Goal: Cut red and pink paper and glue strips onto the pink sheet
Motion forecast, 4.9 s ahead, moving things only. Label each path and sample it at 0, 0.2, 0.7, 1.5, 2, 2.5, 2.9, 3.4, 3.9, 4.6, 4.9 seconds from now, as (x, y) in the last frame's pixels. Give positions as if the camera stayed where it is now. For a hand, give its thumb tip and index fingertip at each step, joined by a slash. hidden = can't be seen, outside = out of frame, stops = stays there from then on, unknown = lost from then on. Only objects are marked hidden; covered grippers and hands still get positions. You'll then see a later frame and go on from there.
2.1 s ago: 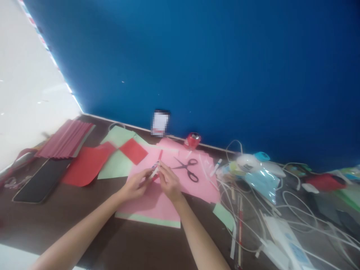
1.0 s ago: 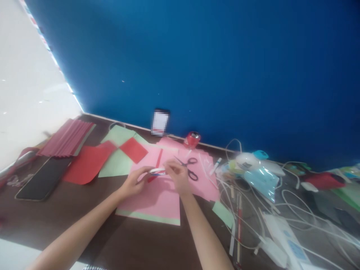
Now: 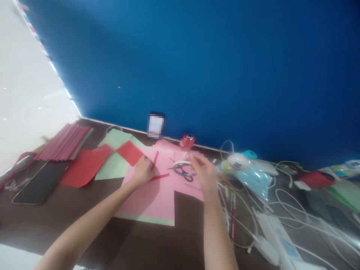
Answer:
roll of white double-sided tape: (181, 167) (187, 168) (190, 168) (170, 167) (169, 166) (169, 165) (169, 164) (169, 164) (168, 164) (165, 166) (165, 165)
left hand: (154, 167)/(151, 166) (152, 166)/(152, 168) (151, 166)/(153, 167) (155, 164)/(151, 160) (156, 166)/(151, 161) (156, 167)/(152, 162) (156, 167)/(152, 163) (155, 169)/(152, 168) (151, 166)/(152, 163) (149, 160)/(151, 159) (146, 157)/(148, 158)
right hand: (190, 156)/(189, 154) (193, 158)/(190, 158) (192, 159)/(190, 158) (163, 171)/(158, 168) (163, 171)/(157, 168) (163, 171)/(157, 168) (163, 170)/(158, 168) (162, 171)/(158, 168) stops

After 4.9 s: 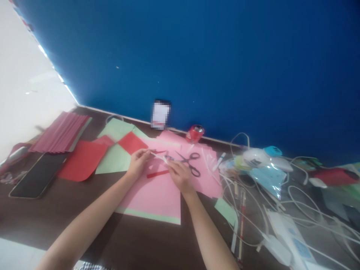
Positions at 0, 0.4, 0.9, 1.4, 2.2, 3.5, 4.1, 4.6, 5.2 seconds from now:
red paper strip: (157, 153) (156, 153) (157, 155) (157, 155) (153, 154) (150, 153) (150, 154) (148, 153) (156, 158)
left hand: (150, 151)/(152, 152) (150, 150)/(152, 151) (151, 151)/(152, 153) (150, 151)/(153, 151) (152, 151)/(156, 149) (148, 149)/(152, 148) (157, 154)/(159, 153) (154, 152)/(158, 151) (149, 153)/(141, 141)

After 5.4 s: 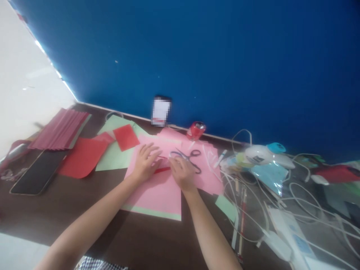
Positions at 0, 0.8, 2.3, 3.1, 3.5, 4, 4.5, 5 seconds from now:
red paper strip: (159, 157) (157, 158) (151, 160) (136, 152) stops
red paper strip: (161, 170) (161, 170) (161, 170) (166, 170) (156, 152) (156, 149) (159, 150) (161, 151)
left hand: (160, 159)/(160, 153) (161, 161)/(164, 159) (154, 149)/(156, 147) (163, 171)/(163, 168) (155, 154)/(157, 152) (158, 157)/(158, 147) (158, 161)/(158, 144) (157, 158)/(159, 148)
right hand: (171, 163)/(169, 158) (169, 163)/(166, 161) (176, 162)/(175, 158) (182, 159)/(181, 155) (180, 160)/(177, 153) (171, 163)/(164, 157) (167, 164)/(162, 160) (172, 161)/(171, 152)

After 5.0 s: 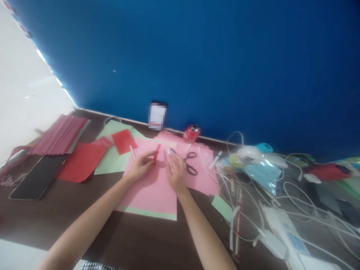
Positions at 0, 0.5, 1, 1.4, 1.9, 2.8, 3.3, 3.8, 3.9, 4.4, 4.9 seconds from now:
roll of white double-sided tape: (173, 154) (170, 157) (169, 159) (168, 159) (169, 159) (169, 159) (169, 158) (167, 157) (167, 158) (164, 159) (165, 161)
left hand: (154, 161)/(156, 151) (155, 160)/(154, 149) (154, 161)/(151, 148) (154, 160)/(151, 149) (153, 160)/(152, 151) (154, 166)/(159, 158) (154, 164)/(157, 157) (153, 161)/(155, 157) (154, 160)/(156, 158) (150, 155)/(152, 154) (145, 151)/(147, 150)
right hand: (169, 163)/(167, 154) (166, 164)/(162, 160) (162, 167)/(158, 164) (162, 167)/(158, 164) (161, 167)/(157, 163) (162, 166)/(158, 164) (163, 166)/(158, 163) (165, 165)/(162, 160) (164, 165)/(161, 160) (162, 168)/(159, 161) (163, 169)/(158, 162)

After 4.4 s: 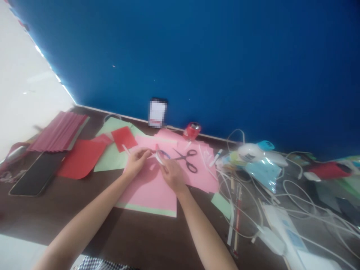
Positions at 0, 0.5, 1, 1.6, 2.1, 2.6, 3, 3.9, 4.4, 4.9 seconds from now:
red paper strip: (156, 151) (153, 153) (153, 150) (151, 151) (149, 150) (148, 152) (150, 156) (152, 158) (152, 156) (153, 154)
roll of white double-sided tape: (164, 157) (165, 159) (166, 158) (165, 161) (165, 161) (163, 165) stops
right hand: (162, 165)/(159, 158) (163, 166)/(158, 160) (166, 164)/(162, 156) (165, 165)/(161, 158) (165, 165)/(161, 158) (166, 166)/(164, 158) (167, 163)/(167, 155) (168, 162)/(166, 156) (167, 163)/(166, 156) (164, 164)/(163, 157)

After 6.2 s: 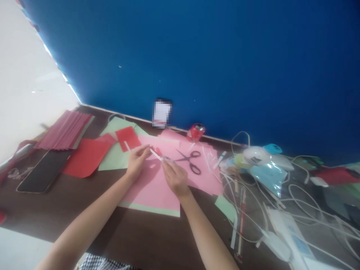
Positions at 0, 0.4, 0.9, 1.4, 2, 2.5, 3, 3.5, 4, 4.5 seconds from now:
red paper strip: (157, 151) (156, 151) (155, 152) (155, 149) (151, 150) (149, 148) (148, 148) (148, 149) (151, 150) (148, 149)

